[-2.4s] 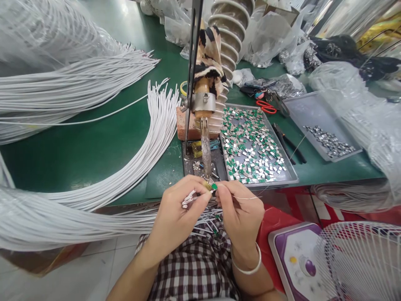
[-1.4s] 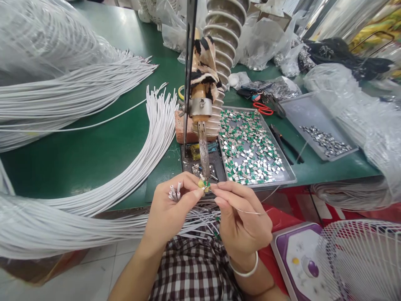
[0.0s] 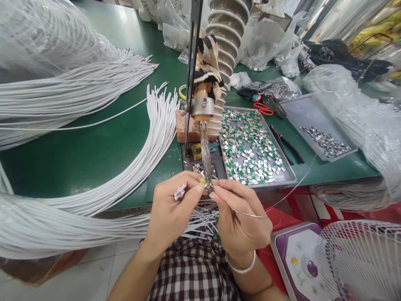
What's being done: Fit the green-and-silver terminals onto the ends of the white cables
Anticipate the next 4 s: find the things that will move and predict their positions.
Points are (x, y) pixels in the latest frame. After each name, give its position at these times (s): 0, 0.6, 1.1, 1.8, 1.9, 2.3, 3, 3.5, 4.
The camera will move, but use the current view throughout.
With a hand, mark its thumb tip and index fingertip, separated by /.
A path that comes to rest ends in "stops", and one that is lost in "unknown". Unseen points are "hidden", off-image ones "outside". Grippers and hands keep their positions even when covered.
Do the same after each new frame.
bunch of white cables: (180, 192) (183, 194) (180, 192) (200, 220) (200, 226) (186, 230) (195, 225) (196, 222) (200, 230)
thin solder wire: (254, 216) (258, 204) (255, 211) (250, 226) (253, 229) (257, 223) (263, 221) (265, 218) (288, 189)
left hand: (198, 184)/(205, 199) (199, 185)/(205, 201) (197, 183)/(203, 201) (206, 209)/(218, 217) (203, 214)/(218, 222) (202, 214)/(206, 228) (209, 208)/(212, 224) (209, 206)/(212, 222) (213, 221)/(221, 234)
right hand: (216, 192)/(213, 188) (225, 192)/(228, 191) (217, 191)/(216, 190) (209, 212)/(204, 205) (212, 214)/(205, 217) (215, 218)/(215, 227) (221, 213)/(212, 211) (223, 209)/(215, 210) (255, 180)/(242, 183)

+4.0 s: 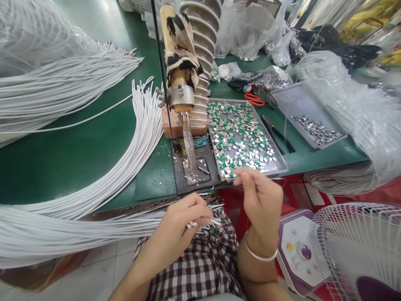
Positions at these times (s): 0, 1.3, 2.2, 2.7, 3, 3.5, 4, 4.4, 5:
bunch of white cables: (192, 224) (170, 204) (139, 213) (131, 220) (135, 216) (136, 215) (159, 198) (165, 194) (160, 200)
thin solder wire: (276, 177) (243, 194) (235, 182) (238, 181) (245, 189) (245, 197) (247, 182) (243, 198) (243, 198)
green-and-silver terminal: hidden (201, 186) (181, 192) (177, 196) (178, 195) (179, 194) (197, 183) stops
small thin metal tool: (204, 171) (204, 171) (202, 169) (204, 177) (206, 179) (204, 181) (204, 178) (204, 176) (204, 173)
left hand: (205, 215)/(213, 226) (188, 188)/(193, 202) (161, 194)/(165, 210) (156, 198)/(159, 216) (158, 196)/(161, 214) (161, 195)/(164, 212) (179, 185)/(182, 198) (182, 181)/(186, 197) (182, 184)/(187, 199)
right hand: (244, 171)/(232, 175) (205, 186)/(200, 184) (200, 165)/(200, 171) (207, 173)/(204, 180) (215, 176)/(210, 181) (211, 176)/(206, 181) (222, 170)/(207, 167) (212, 181)/(201, 179) (209, 185)/(201, 183)

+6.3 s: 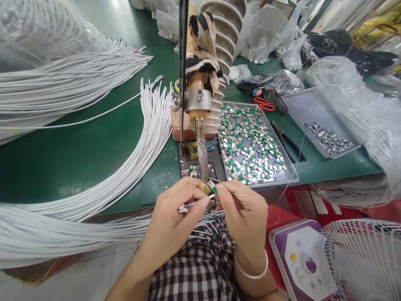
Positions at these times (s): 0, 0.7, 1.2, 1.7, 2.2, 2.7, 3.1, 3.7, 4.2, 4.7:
bunch of white cables: (184, 209) (168, 201) (175, 209) (189, 238) (180, 236) (171, 225) (180, 219) (175, 208) (174, 208) (171, 206)
thin solder wire: (251, 196) (259, 218) (251, 204) (269, 221) (265, 241) (268, 194) (288, 202) (258, 198) (256, 205) (267, 214)
green-and-silver terminal: (212, 188) (205, 184) (209, 192) hidden hidden hidden hidden hidden hidden hidden
left hand: (203, 196)/(207, 210) (195, 189)/(197, 202) (199, 197)/(201, 212) (206, 232)/(206, 204) (208, 222)/(212, 232) (202, 214)/(207, 221) (207, 210)/(215, 215) (198, 191)/(201, 203) (199, 194)/(205, 205) (196, 192)/(202, 205)
right hand: (219, 185)/(210, 196) (218, 193)/(216, 188) (222, 191)/(212, 186) (249, 215)/(229, 223) (218, 225)/(214, 229) (239, 180)/(229, 182) (236, 163)/(231, 165) (217, 190)/(217, 197) (211, 193)/(215, 192) (228, 192)/(225, 186)

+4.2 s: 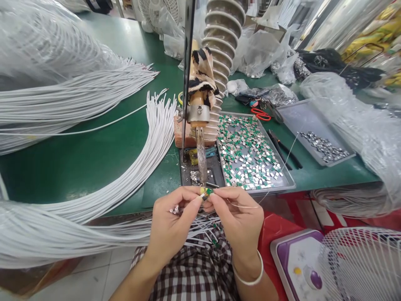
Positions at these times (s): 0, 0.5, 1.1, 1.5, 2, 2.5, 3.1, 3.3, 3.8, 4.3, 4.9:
bunch of white cables: (175, 210) (172, 208) (169, 204) (175, 207) (173, 201) (171, 201) (171, 200) (171, 200) (173, 205) (187, 231) (179, 230)
thin solder wire: (251, 207) (261, 215) (251, 216) (248, 202) (251, 212) (248, 214) (250, 212) (250, 214) (249, 213) (247, 235) (249, 225)
left hand: (198, 197)/(204, 208) (196, 195)/(201, 207) (195, 192)/(200, 204) (200, 196)/(205, 203) (200, 192)/(198, 205) (198, 191)/(197, 203) (196, 188)/(197, 205) (195, 186)/(198, 204) (196, 192)/(199, 208) (205, 227)/(206, 199) (202, 212)/(203, 236)
right hand: (210, 196)/(214, 195) (226, 196)/(223, 189) (212, 196)/(208, 195) (215, 189)/(210, 199) (219, 197)/(213, 194) (216, 198)/(209, 195) (214, 195)/(209, 191) (213, 197)/(208, 192) (215, 200)/(209, 190) (208, 228)/(201, 224) (210, 217)/(202, 221)

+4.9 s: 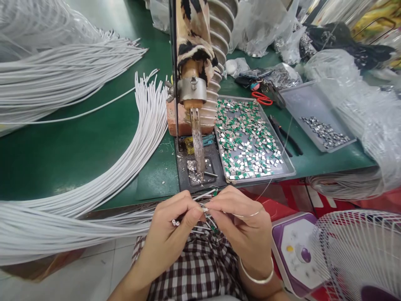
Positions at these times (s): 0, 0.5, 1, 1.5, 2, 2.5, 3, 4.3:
bunch of white cables: (176, 222) (175, 220) (176, 214) (176, 203) (170, 200) (166, 198) (166, 200) (176, 200)
thin solder wire: (251, 215) (247, 194) (285, 189) (255, 183) (252, 197) (255, 206) (250, 201) (245, 187)
green-and-silver terminal: hidden hidden (232, 164) (215, 180) (208, 185) (206, 180) (208, 185) (208, 181)
left hand: (200, 203)/(202, 226) (205, 208)/(208, 214) (206, 204)/(211, 207) (198, 188)/(205, 201) (195, 185)/(201, 198) (192, 182)/(198, 196) (192, 185)/(198, 199) (200, 190)/(204, 199)
right hand: (208, 207)/(200, 212) (216, 198)/(214, 216) (234, 160)/(234, 167) (217, 182)/(220, 183) (216, 187)/(210, 186) (214, 186)/(205, 184) (218, 192)/(210, 189) (215, 180)/(208, 190)

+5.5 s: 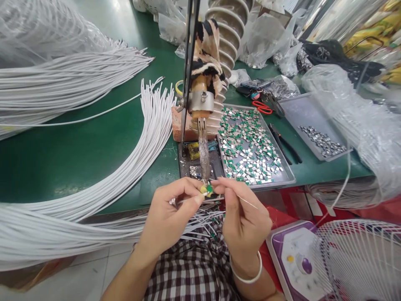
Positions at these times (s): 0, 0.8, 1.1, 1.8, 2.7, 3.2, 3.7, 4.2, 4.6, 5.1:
bunch of white cables: (174, 201) (198, 233) (179, 233) (178, 221) (181, 213) (177, 217) (173, 216) (177, 214) (174, 213) (167, 201)
thin solder wire: (252, 204) (250, 238) (257, 222) (287, 186) (263, 216) (261, 213) (252, 205) (253, 206) (259, 207) (257, 210)
green-and-silver terminal: hidden hidden hidden (229, 169) (209, 200) (220, 212) (216, 203) (213, 202) (213, 201) (210, 190)
left hand: (201, 194)/(201, 208) (207, 229)/(212, 195) (203, 213)/(208, 223) (203, 209)/(211, 214) (200, 196)/(205, 204) (199, 198)/(203, 209) (198, 199)/(201, 209) (203, 202)/(205, 214) (200, 200)/(204, 209) (197, 188)/(202, 198)
right hand: (227, 192)/(216, 182) (199, 228)/(195, 232) (210, 217)/(209, 217) (235, 167)/(233, 168) (221, 208)/(219, 211) (224, 207)/(221, 211) (219, 199)/(214, 202) (218, 195)/(210, 202) (227, 195)/(216, 188) (221, 193)/(213, 188)

